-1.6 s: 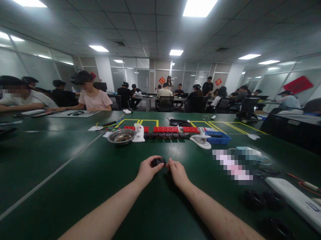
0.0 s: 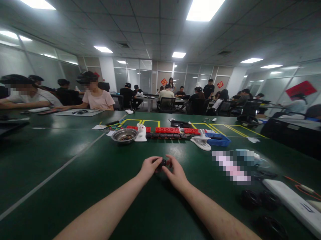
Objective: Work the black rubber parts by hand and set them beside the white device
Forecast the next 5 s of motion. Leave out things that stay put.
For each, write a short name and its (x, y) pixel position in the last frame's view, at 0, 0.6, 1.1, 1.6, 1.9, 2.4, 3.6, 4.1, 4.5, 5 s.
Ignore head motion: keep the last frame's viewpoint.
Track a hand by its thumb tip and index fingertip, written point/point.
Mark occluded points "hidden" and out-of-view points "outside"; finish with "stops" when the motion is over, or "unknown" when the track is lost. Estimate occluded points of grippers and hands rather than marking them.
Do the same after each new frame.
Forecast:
left hand: (162, 158)/(163, 159) (163, 160)/(164, 159) (166, 169)/(165, 160) (162, 161)/(161, 159) (166, 167)/(165, 160) (163, 159)/(162, 159) (166, 168)/(165, 161) (161, 159)/(161, 161) (165, 165)/(164, 161) (162, 161)/(162, 159)
right hand: (165, 166)/(165, 158) (165, 167)/(165, 161) (170, 159)/(169, 168) (167, 162)/(166, 160) (168, 160)/(168, 172) (166, 164)/(164, 155) (168, 161)/(166, 170) (165, 165)/(164, 158) (166, 163)/(166, 170) (172, 158)/(166, 164)

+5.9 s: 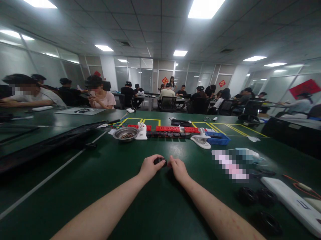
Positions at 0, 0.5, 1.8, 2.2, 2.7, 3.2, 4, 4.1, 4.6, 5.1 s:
left hand: (164, 161)/(164, 159) (162, 158)/(162, 158) (167, 166)/(166, 159) (159, 155)/(161, 158) (165, 161)/(165, 159) (161, 155)/(162, 160) (162, 155)/(163, 160) (163, 156)/(163, 159) (165, 161)/(165, 159) (162, 158)/(162, 158)
right hand: (169, 157)/(168, 167) (164, 164)/(163, 159) (168, 158)/(168, 168) (164, 166)/(162, 156) (167, 159)/(167, 169) (163, 165)/(166, 169) (163, 168)/(164, 158) (164, 166)/(165, 157) (165, 161)/(165, 166) (168, 158)/(167, 159)

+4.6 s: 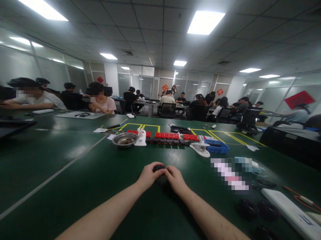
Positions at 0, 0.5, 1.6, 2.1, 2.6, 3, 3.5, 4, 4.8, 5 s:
left hand: (164, 169)/(164, 166) (161, 165)/(161, 165) (164, 169)/(163, 167) (160, 163)/(160, 167) (166, 173)/(164, 167) (161, 164)/(161, 166) (164, 170)/(163, 167) (163, 164)/(162, 168) (166, 169)/(163, 165) (162, 162)/(164, 168)
right hand: (164, 169)/(164, 174) (167, 166)/(166, 166) (168, 165)/(165, 177) (163, 174)/(161, 164) (166, 166)/(165, 177) (163, 174)/(161, 165) (169, 164)/(166, 179) (163, 176)/(162, 168) (165, 168)/(165, 171) (164, 171)/(163, 168)

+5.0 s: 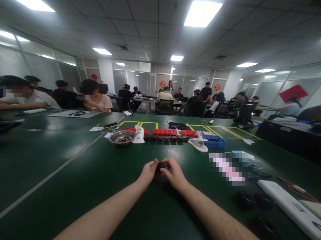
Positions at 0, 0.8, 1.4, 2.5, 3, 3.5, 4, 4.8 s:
right hand: (162, 168)/(162, 165) (161, 173)/(159, 164) (163, 165)/(163, 173) (162, 171)/(160, 169) (163, 164)/(163, 174) (158, 176)/(161, 165) (161, 167)/(162, 172) (160, 169)/(161, 170)

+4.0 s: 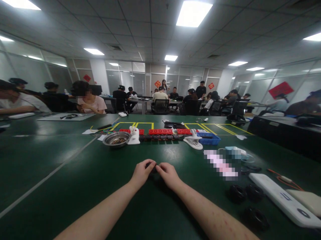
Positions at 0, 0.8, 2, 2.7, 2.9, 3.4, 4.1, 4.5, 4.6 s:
right hand: (156, 167)/(157, 172) (156, 168)/(156, 170) (154, 171)/(158, 173) (154, 175)/(156, 165) (158, 165)/(159, 169) (155, 170)/(156, 168) (159, 163)/(158, 174) (157, 170)/(154, 163) (157, 171)/(154, 162)

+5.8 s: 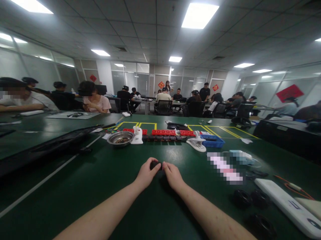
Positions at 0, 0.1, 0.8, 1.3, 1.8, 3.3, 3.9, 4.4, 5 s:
right hand: (163, 163)/(162, 171) (163, 163)/(162, 173) (163, 163)/(162, 166) (159, 172)/(157, 163) (163, 162)/(162, 172) (158, 172)/(158, 161) (160, 171)/(159, 164) (162, 164)/(161, 171) (160, 170)/(158, 160)

